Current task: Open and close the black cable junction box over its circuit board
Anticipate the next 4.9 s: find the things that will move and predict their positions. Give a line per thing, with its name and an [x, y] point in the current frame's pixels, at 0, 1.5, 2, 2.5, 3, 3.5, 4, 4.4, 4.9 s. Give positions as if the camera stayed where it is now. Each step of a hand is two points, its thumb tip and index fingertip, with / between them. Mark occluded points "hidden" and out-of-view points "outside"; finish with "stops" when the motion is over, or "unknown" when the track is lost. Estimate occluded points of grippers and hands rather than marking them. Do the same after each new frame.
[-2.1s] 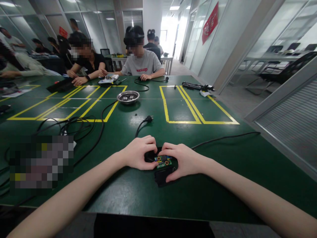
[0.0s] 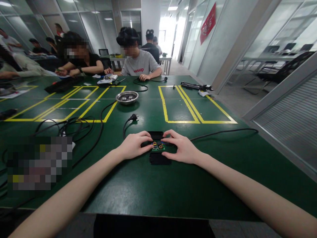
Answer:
black junction box base: [159, 159] [156, 150] stops
left hand: [152, 146]/[153, 144] [147, 150]/[145, 149] [148, 148]/[146, 147] [147, 148]/[145, 149] [146, 149]/[144, 150] [149, 146]/[144, 149] [146, 137]/[145, 138] [149, 138]/[149, 139] [149, 138]/[148, 139]
right hand: [163, 154]/[159, 144] [168, 144]/[167, 146] [168, 142]/[172, 149] [167, 143]/[168, 148] [166, 143]/[168, 148] [167, 141]/[169, 146] [168, 138]/[170, 141] [167, 135]/[164, 135] [166, 137]/[165, 136]

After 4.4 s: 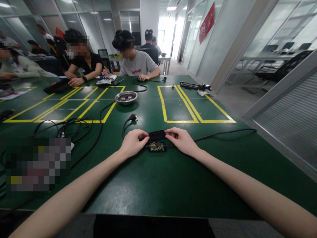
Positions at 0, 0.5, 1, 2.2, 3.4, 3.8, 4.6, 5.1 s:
black junction box lid: [157, 135] [157, 137] [157, 136] [157, 144] [159, 148] [158, 150] [161, 149] [159, 148]
left hand: [148, 138]/[148, 139] [148, 138]/[147, 139] [149, 138]/[146, 138] [148, 141]/[146, 145] [161, 159]/[151, 149] [162, 161]/[152, 151] [158, 154]/[154, 149] [158, 155]/[155, 150]
right hand: [166, 135]/[163, 135] [165, 136]/[164, 136] [165, 136]/[165, 137] [167, 150]/[165, 143] [161, 159]/[160, 149] [164, 158]/[162, 152] [159, 155]/[158, 151] [161, 155]/[159, 150]

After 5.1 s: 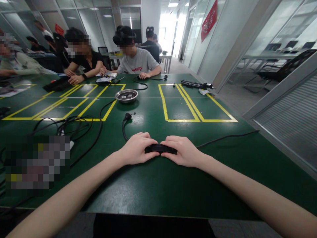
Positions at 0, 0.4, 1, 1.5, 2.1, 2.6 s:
left hand: [158, 154]/[156, 149] [157, 156]/[161, 139] [159, 154]/[161, 143] [160, 152]/[161, 144] [160, 151]/[160, 144] [160, 149]/[159, 150]
right hand: [161, 154]/[160, 149] [161, 150]/[159, 146] [165, 146]/[161, 144] [163, 153]/[161, 145] stops

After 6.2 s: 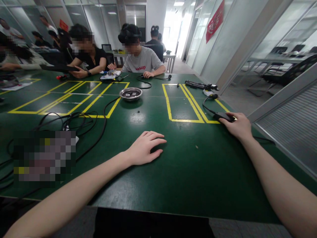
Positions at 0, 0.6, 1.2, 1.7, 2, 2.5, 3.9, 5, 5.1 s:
green circuit board with black power cable: [230, 118] [225, 121] [227, 118] [183, 134] [168, 156] [170, 151] [161, 142] stops
black junction box base: [220, 120] [222, 124] [220, 122] [178, 138] [166, 163] [163, 150] stops
black junction box lid: hidden hidden hidden hidden [157, 156] [163, 140] [161, 132] stops
left hand: [161, 151]/[167, 145] [161, 152]/[166, 147] [161, 153]/[166, 149] [162, 149]/[166, 140] [168, 166]/[162, 155] [163, 160]/[164, 144] [154, 148]/[158, 137] stops
right hand: [221, 118]/[224, 115] [230, 117]/[229, 115] [218, 120]/[226, 118] [178, 138]/[179, 133] [166, 162]/[163, 155] [173, 154]/[168, 148] [173, 143]/[173, 145] stops

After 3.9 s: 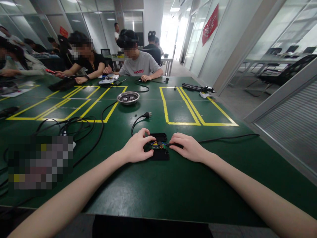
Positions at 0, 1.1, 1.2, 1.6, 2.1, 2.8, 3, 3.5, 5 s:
left hand: [152, 151]/[155, 141] [153, 150]/[158, 141] [154, 150]/[158, 141] [143, 144]/[144, 143] [143, 145]/[142, 147] [143, 151]/[140, 152] stops

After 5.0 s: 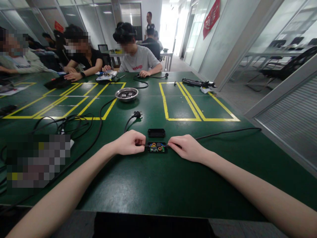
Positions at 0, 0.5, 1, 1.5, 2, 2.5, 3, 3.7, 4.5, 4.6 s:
black junction box lid: [157, 133] [157, 133] [157, 133] [157, 136] [157, 136] [157, 136] [157, 137] [157, 143] [158, 145] [158, 146]
left hand: [142, 149]/[139, 150] [143, 149]/[138, 150] [145, 137]/[146, 138] [150, 137]/[147, 138] [150, 137]/[146, 138] [149, 136]/[145, 137] [149, 132]/[144, 140] [154, 144]/[150, 143] [162, 152]/[149, 149] [162, 155]/[147, 152]
right hand: [168, 144]/[169, 149] [168, 146]/[171, 150] [169, 134]/[167, 136] [166, 136]/[165, 136] [167, 136]/[166, 137] [167, 134]/[167, 138] [168, 133]/[168, 140] [163, 145]/[163, 141] [163, 154]/[163, 145] [164, 155]/[162, 144]

